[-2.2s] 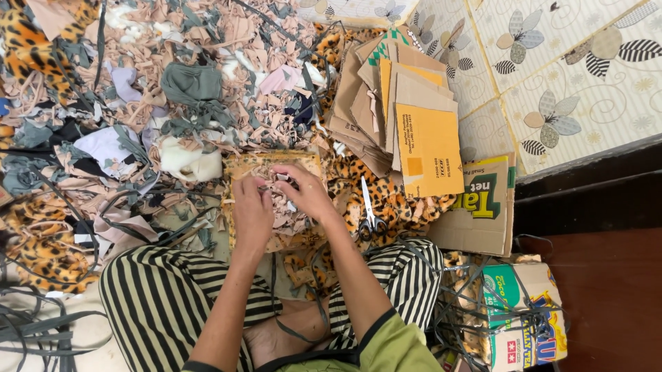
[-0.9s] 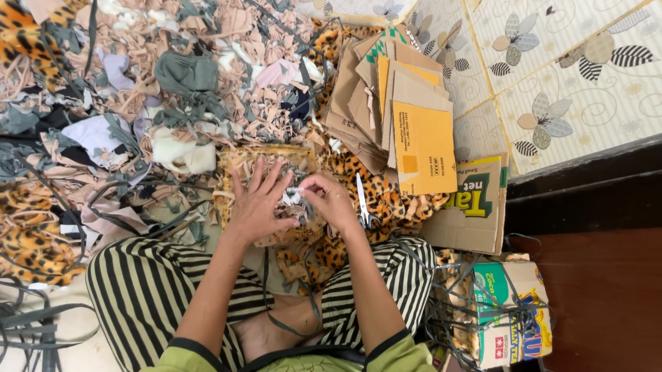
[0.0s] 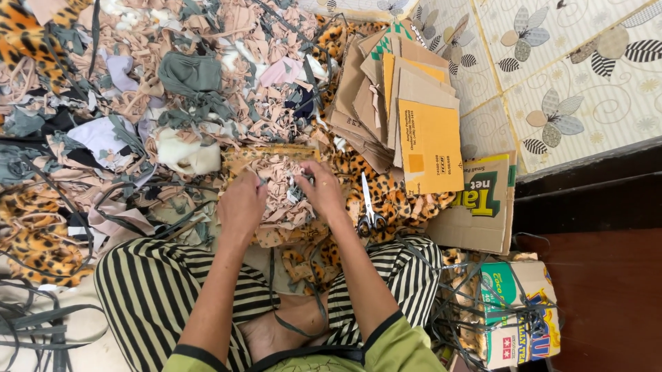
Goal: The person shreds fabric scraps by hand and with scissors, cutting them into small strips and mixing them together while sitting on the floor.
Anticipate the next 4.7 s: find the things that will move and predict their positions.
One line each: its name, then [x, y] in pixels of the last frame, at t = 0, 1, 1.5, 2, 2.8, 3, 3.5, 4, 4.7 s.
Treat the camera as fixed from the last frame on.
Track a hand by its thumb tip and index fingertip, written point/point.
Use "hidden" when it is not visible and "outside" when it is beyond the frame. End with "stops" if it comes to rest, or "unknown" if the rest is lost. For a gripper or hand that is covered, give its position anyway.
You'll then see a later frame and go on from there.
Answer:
bunch of shredded pink and grey scraps: [279, 193] [277, 194] [293, 194] [293, 194] [281, 192] [273, 192] [279, 196] [281, 205] [268, 206]
left hand: [267, 189]/[258, 193] [258, 188]/[258, 178] [294, 184]/[282, 159] [291, 185]/[279, 160] [257, 166]/[254, 141] [226, 170]/[226, 149] [278, 193]/[273, 168] [281, 200]/[274, 176] [376, 200]/[373, 199]
right hand: [292, 179]/[298, 166] [294, 211]/[286, 210] [297, 173]/[301, 170] [318, 170]/[312, 164] [299, 179]/[302, 177] [299, 179]/[300, 176] [282, 189]/[280, 166] [283, 199]/[285, 176] [359, 216]/[360, 206]

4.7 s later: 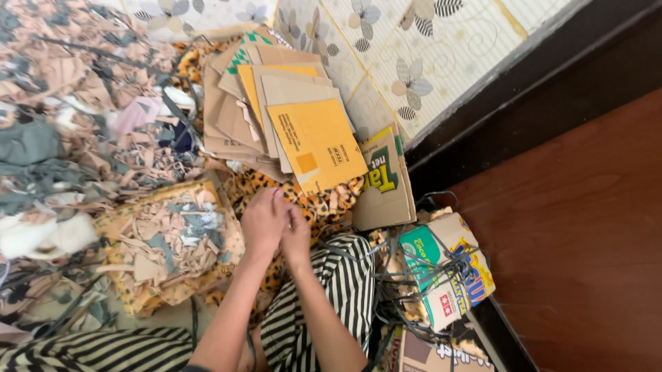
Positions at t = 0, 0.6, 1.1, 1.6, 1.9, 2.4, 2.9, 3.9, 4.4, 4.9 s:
black-handled scissors: [284, 207] [284, 207] [288, 213] [301, 225] [293, 223] [292, 221] [283, 214] [298, 221] stops
bunch of shredded pink and grey scraps: [171, 240] [189, 218] [174, 225] stops
narrow leopard-print fabric strip: hidden hidden hidden [277, 254] [284, 267] [265, 255] [266, 253] [192, 233] [172, 233] [172, 232]
left hand: [283, 196]/[282, 196] [191, 216]/[180, 195] [290, 217]/[279, 230] [282, 240]/[278, 226] [265, 242]/[264, 240] [282, 276]/[269, 260] [280, 270]/[271, 258] [204, 274]/[189, 271] [169, 277]/[165, 277] [167, 267]/[165, 270]
right hand: [274, 217]/[273, 207] [196, 216]/[191, 196] [295, 236]/[300, 212] [291, 243]/[299, 229] [278, 239]/[289, 225] [301, 236]/[300, 218] [288, 250]/[271, 242] [152, 196]/[149, 189] [142, 193]/[141, 187] [140, 198]/[133, 184]

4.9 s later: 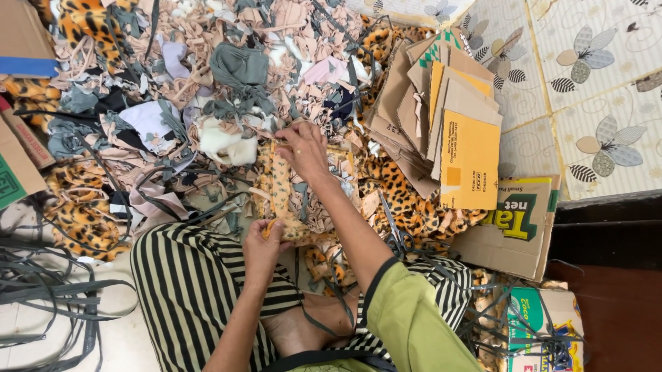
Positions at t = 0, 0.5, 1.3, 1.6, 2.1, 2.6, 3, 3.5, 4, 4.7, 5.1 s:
black-handled scissors: [393, 227] [393, 227] [393, 227] [393, 227] [393, 227] [393, 227] [393, 227] [391, 224] [404, 234] [418, 258] [413, 241]
narrow leopard-print fabric strip: [280, 188] [290, 193] [353, 201] [358, 192] [360, 189] [365, 193] [366, 189] [353, 186] stops
wide leopard-print fabric piece: hidden hidden hidden hidden hidden hidden hidden [377, 171] [378, 169] [382, 214] [376, 208]
left hand: [279, 222]/[272, 222] [282, 223]/[278, 221] [337, 180]/[354, 167] [335, 167]/[343, 167] [331, 164]/[335, 165] [353, 185]/[350, 161] [349, 186]/[350, 164] [389, 177]/[381, 178] [389, 174]/[370, 164] [368, 229]/[372, 217] [369, 215]/[374, 214]
right hand: [277, 151]/[277, 136] [291, 221]/[300, 214] [344, 224]/[343, 226] [343, 225]/[345, 231] [343, 227]/[350, 216] [329, 220]/[336, 201] [335, 219]/[339, 201] [390, 250]/[400, 230] [408, 262]/[408, 245] [425, 287]/[418, 260] [406, 261]/[405, 250]

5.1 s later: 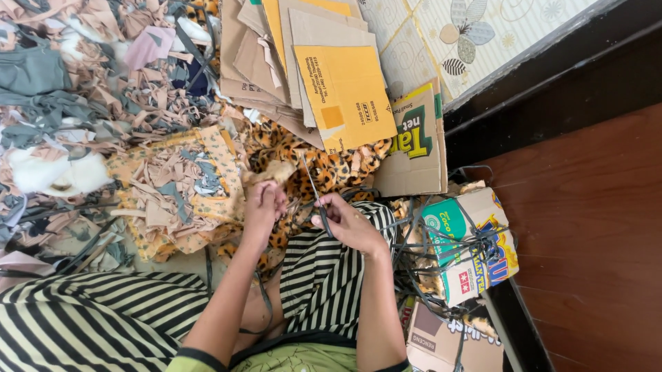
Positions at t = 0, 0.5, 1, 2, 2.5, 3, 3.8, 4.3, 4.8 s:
black-handled scissors: [318, 198] [318, 205] [323, 201] [324, 190] [306, 199] [305, 214] [303, 190] [309, 204] [255, 224]
wide leopard-print fabric piece: [275, 178] [264, 162] [283, 172] [292, 180] [288, 205] [268, 227] [267, 220] [261, 220] [263, 228]
left hand: [270, 188]/[277, 184] [277, 157]/[241, 159] [305, 190]/[300, 189] [287, 211]/[285, 201] [285, 192]/[284, 185] [270, 186]/[274, 188] [261, 179]/[275, 179] [226, 180]/[237, 167] [249, 208]/[272, 207]
right hand: [315, 221]/[316, 209] [317, 222]/[320, 210] [322, 222]/[324, 210] [313, 207]/[318, 196] [285, 216]/[299, 201] [306, 231]/[305, 231] [296, 214]/[298, 194] [285, 238]/[293, 213] [264, 266]/[264, 232]

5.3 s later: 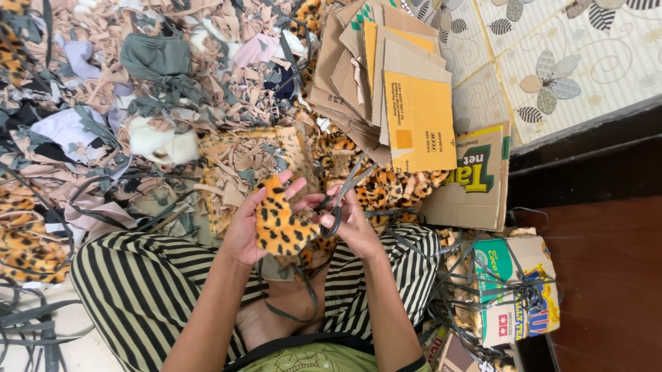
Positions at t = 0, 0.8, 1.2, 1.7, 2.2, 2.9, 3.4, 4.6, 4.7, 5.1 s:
black-handled scissors: [340, 192] [322, 213] [299, 202] [309, 184] [307, 176] [307, 183] [317, 195] [281, 212] stops
wide leopard-print fabric piece: [279, 222] [240, 209] [238, 206] [270, 183] [276, 168] [277, 173] [280, 177] [276, 173] stops
left hand: [266, 191]/[289, 175] [268, 212]/[261, 219] [273, 182]/[268, 198] [265, 185]/[247, 135] [270, 156]/[258, 142] [277, 160]/[257, 156] [272, 200]/[269, 194] [265, 201]/[254, 178] [267, 199]/[254, 178] [267, 191]/[255, 181]
right hand: [316, 218]/[325, 192] [289, 234]/[306, 218] [267, 228]/[285, 210] [283, 198]/[298, 191] [284, 191]/[297, 180] [289, 193]/[302, 184] [303, 210]/[308, 206] [279, 225]/[277, 229] stops

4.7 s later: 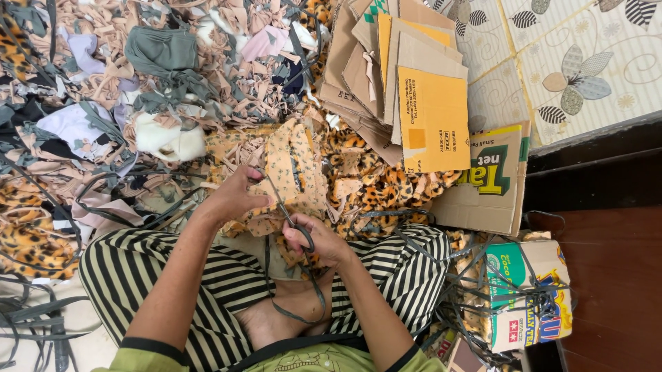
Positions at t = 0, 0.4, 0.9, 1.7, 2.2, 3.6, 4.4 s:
black-handled scissors: [286, 213] [286, 210] [286, 211] [285, 212] [285, 207] [315, 189] [291, 192]
wide leopard-print fabric piece: [280, 174] [277, 173] [281, 176] [283, 179] [281, 177] [278, 172] [290, 154]
left hand: [272, 201]/[258, 179] [272, 193]/[260, 182] [280, 202]/[272, 189] [287, 211]/[270, 191] [281, 199]/[275, 197] [261, 177]/[256, 170] [284, 170]/[283, 155]
right hand: [284, 230]/[282, 233] [282, 232]/[283, 233] [282, 231]/[284, 229] [276, 227]/[288, 236] [278, 221]/[292, 227] [292, 221]/[310, 202] [305, 204]/[306, 193]

